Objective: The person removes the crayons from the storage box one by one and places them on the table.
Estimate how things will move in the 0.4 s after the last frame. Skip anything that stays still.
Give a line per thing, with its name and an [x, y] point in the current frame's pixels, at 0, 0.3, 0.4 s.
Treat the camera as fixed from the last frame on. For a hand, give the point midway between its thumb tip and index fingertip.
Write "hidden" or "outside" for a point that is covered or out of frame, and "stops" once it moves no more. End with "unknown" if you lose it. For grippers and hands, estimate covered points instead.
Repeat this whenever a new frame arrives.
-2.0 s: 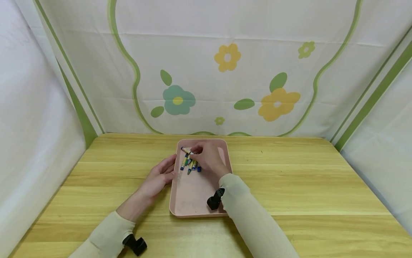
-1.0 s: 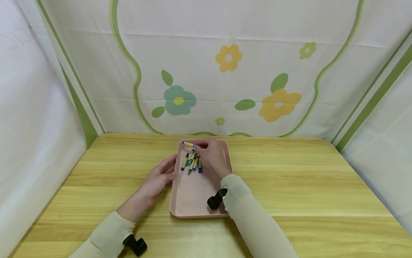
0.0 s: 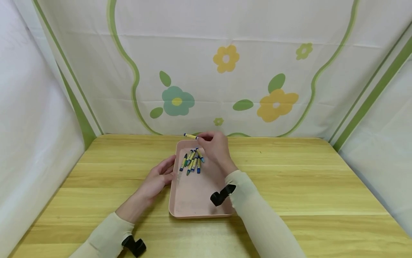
white crayon with yellow wrapper: [192, 137] [199, 134] [202, 132]
right hand: [197, 138] [203, 135] [205, 134]

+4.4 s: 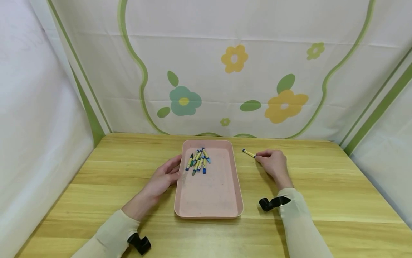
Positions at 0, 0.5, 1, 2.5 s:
right hand: [257, 156] [257, 154] [254, 148] [236, 140]

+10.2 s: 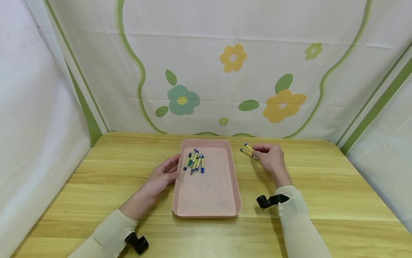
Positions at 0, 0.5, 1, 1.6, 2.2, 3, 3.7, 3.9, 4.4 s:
right hand: [254, 150] [255, 151] [255, 153] [256, 152] [256, 152] [254, 147] [246, 145] [243, 144] [235, 143]

